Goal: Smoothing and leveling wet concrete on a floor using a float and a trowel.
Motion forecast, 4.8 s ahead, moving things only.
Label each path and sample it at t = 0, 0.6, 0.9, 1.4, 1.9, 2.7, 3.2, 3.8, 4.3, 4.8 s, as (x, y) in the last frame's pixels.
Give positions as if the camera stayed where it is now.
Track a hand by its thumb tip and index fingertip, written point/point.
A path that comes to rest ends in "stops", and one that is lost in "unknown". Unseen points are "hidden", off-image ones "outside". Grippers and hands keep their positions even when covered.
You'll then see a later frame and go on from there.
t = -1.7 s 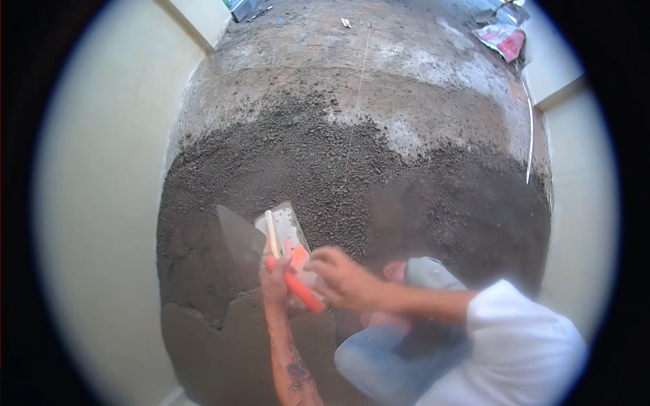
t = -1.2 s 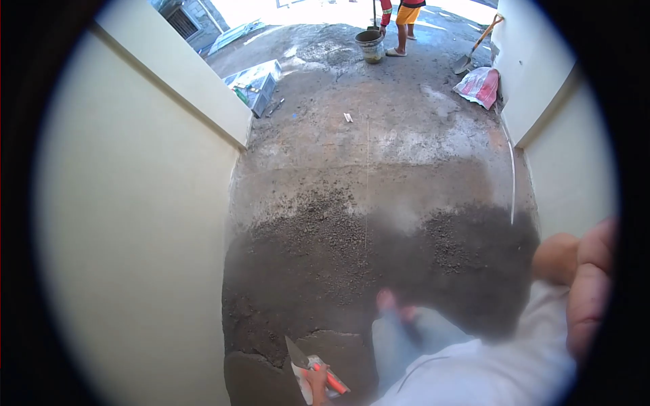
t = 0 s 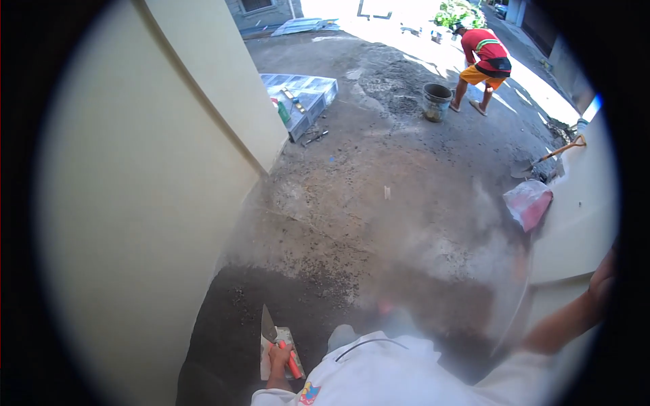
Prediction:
pointed trowel with orange handle: (275, 338) (261, 271) (250, 212) (216, 210) (262, 239) (279, 217) (273, 222) (287, 255) (295, 239) (286, 273)
rectangular finishing float: (278, 353) (257, 285) (249, 236) (258, 221) (237, 223) (248, 233) (255, 246) (245, 238) hidden hidden
left hand: (290, 347)/(280, 348) (275, 283)/(266, 287) (260, 219)/(255, 222) (234, 202)/(239, 212) (271, 219)/(281, 226) (292, 207)/(299, 211) (284, 199)/(281, 208) (297, 236)/(306, 237) (303, 219)/(311, 216) (296, 259)/(307, 260)
right hand: (631, 208)/(640, 167) (291, 226)/(290, 228) (258, 217)/(255, 224) (253, 214)/(252, 219) (235, 217)/(234, 223) (239, 228)/(240, 237) (249, 233)/(254, 250) (247, 231)/(244, 238) unknown

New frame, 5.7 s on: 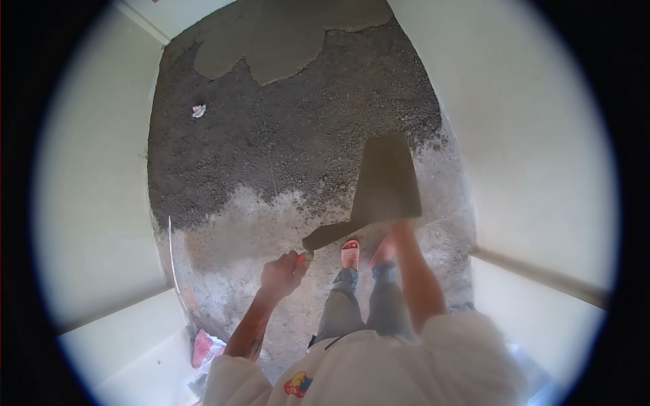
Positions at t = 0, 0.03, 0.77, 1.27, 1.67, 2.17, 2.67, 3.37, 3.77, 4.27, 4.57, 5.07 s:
pointed trowel with orange handle: (320, 239) (321, 239) (300, 176) (311, 226) (303, 195) (318, 239) (295, 188) (325, 262) (328, 251) (330, 201) (319, 254) (327, 254)
rectangular finishing float: hidden hidden hidden hidden hidden (359, 199) (350, 205) (369, 204) (363, 206) (347, 221) (356, 202) (355, 202)
left hand: (307, 263)/(296, 263) (307, 262)/(296, 263) (301, 187)/(291, 194) (311, 246)/(310, 251) (296, 220)/(290, 227) (306, 260)/(297, 261) (292, 210)/(289, 216) (301, 274)/(294, 269) (301, 260)/(294, 256) (311, 225)/(300, 227) (303, 273)/(296, 274) (308, 271)/(301, 269)

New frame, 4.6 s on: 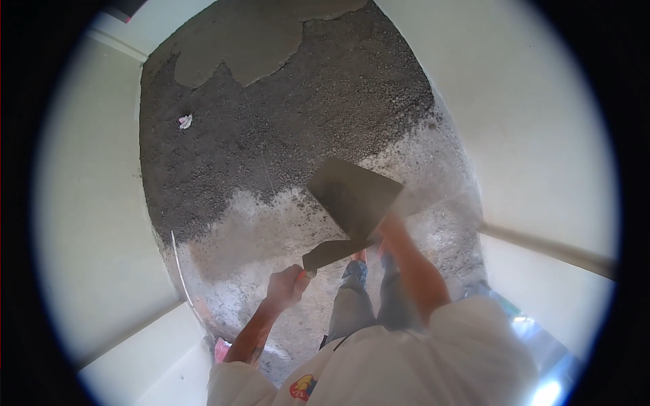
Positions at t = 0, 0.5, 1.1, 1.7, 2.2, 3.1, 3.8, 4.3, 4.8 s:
pointed trowel with orange handle: (323, 255) (331, 253) (303, 181) (329, 215) (310, 211) (308, 221) (273, 171) (282, 209) (294, 213)
rectangular finishing float: (354, 195) (354, 194) (345, 222) (354, 197) (357, 198) (369, 185) (372, 207) (392, 206) (387, 217)
left hand: (309, 276)/(302, 278) (313, 274)/(306, 271) (300, 203)/(297, 208) (321, 242)/(316, 245) (312, 236)/(309, 238) (306, 250)/(299, 255) (272, 192)/(263, 198) (280, 234)/(269, 238) (278, 238)/(267, 238)
right hand: (366, 199)/(366, 185) (363, 196)/(361, 184) (354, 218)/(351, 205) (349, 187)/(344, 177) (358, 192)/(352, 183) (370, 179)/(379, 171) (374, 213)/(378, 189) (396, 218)/(389, 197) (390, 228)/(390, 213)

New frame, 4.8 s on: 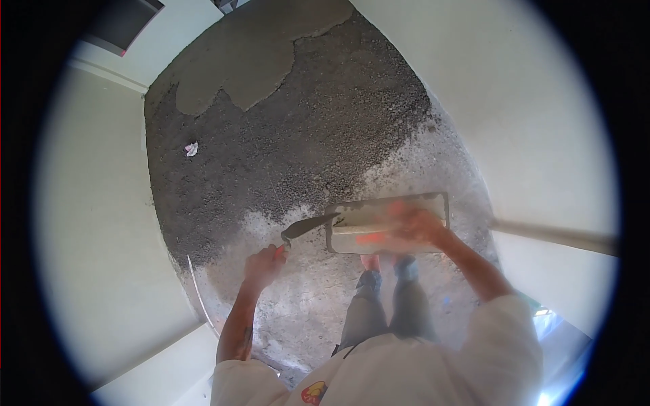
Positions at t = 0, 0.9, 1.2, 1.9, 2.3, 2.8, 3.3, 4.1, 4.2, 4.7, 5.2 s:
pointed trowel with orange handle: (298, 229) (362, 167) (284, 175) (326, 215) (299, 187) (321, 197) (341, 202) (352, 185) (364, 205) (347, 185) (347, 189)
rectangular finishing float: (387, 224) (354, 262) (401, 180) (381, 199) (366, 196) (369, 178) (384, 182) (391, 168) (401, 176) (404, 167) (400, 166)
left hand: (284, 255)/(274, 256) (345, 185)/(325, 182) (292, 205)/(287, 214) (331, 239)/(325, 226) (306, 228)/(303, 222) (337, 238)/(329, 223) (345, 250)/(334, 235) (334, 207)/(351, 229) (347, 224)/(360, 247) (327, 209)/(348, 229) (321, 203)/(336, 228)
right hand: (391, 235)/(390, 220) (367, 281)/(353, 261) (400, 213)/(390, 212) (387, 211)/(376, 208) (382, 202)/(372, 198) (371, 173)/(360, 172) (391, 178)/(378, 183) (395, 191)/(387, 181) (406, 187)/(398, 177) (392, 160)/(385, 153) (386, 176)/(379, 170)

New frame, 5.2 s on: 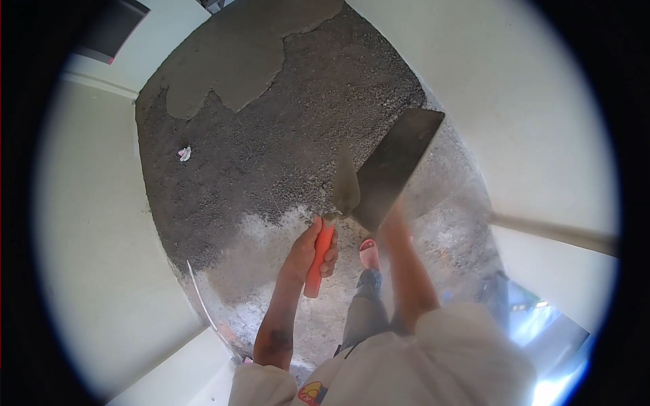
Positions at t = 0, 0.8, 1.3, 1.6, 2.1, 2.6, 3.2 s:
pointed trowel with orange handle: (342, 200) (299, 155) (347, 258) (324, 207) (345, 242) (331, 260) (263, 198)
rectangular finishing float: (396, 168) (353, 194) (405, 167) (404, 168) (394, 184) (375, 208) (442, 199)
left hand: (316, 216)/(332, 241) (301, 165)/(301, 180) (351, 289)/(341, 276) (326, 246)/(317, 236) (349, 261)/(338, 256) (316, 280)/(313, 266) (287, 229)/(273, 222)
right hand: (382, 180)/(375, 174) (372, 205)/(366, 200) (402, 170)/(397, 167) (386, 175)/(380, 171) (372, 184)/(366, 180) (388, 221)/(383, 218) (452, 202)/(452, 205)

